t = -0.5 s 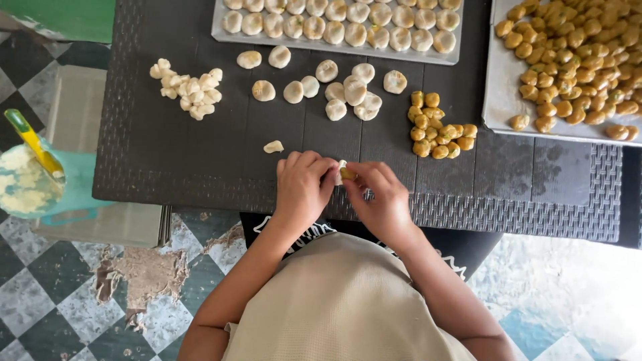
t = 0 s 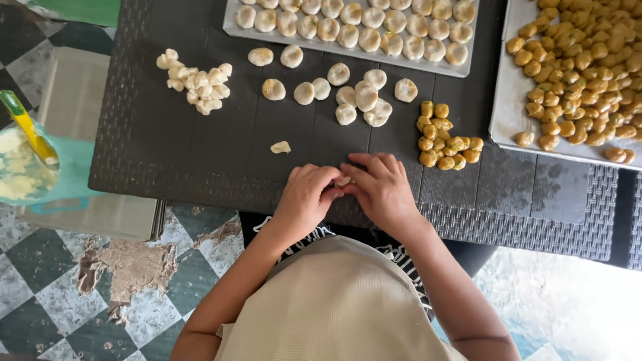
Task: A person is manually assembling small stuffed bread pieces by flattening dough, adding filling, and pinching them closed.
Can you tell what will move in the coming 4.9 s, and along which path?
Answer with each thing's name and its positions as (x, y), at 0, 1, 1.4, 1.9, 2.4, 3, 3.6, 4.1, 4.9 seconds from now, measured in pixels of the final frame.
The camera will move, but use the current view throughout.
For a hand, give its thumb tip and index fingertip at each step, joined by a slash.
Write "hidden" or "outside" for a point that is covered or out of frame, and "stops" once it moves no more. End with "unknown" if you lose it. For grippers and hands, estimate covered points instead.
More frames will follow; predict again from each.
white dough wrapper: (342, 180) (360, 187) (356, 188) (351, 188) (347, 189) (343, 112) (340, 91) stops
small white dough piece: (281, 147) (281, 147) (281, 147) (281, 147) (281, 147) (308, 157) (329, 167) (345, 175) (345, 175)
left hand: (341, 192)/(339, 181) (366, 194)/(363, 178) (349, 192)/(350, 184) (341, 187)/(354, 176) (324, 180)/(332, 167) (311, 160)/(295, 147) (346, 196)/(342, 165) (347, 212)/(343, 173) (351, 204)/(344, 191)
right hand: (343, 184)/(344, 168) (371, 183)/(361, 185) (363, 178)/(352, 172) (347, 190)/(354, 175) (342, 192)/(343, 162) (338, 159)/(343, 139) (342, 182)/(339, 171) (365, 176)/(362, 152) (428, 145)/(425, 141)

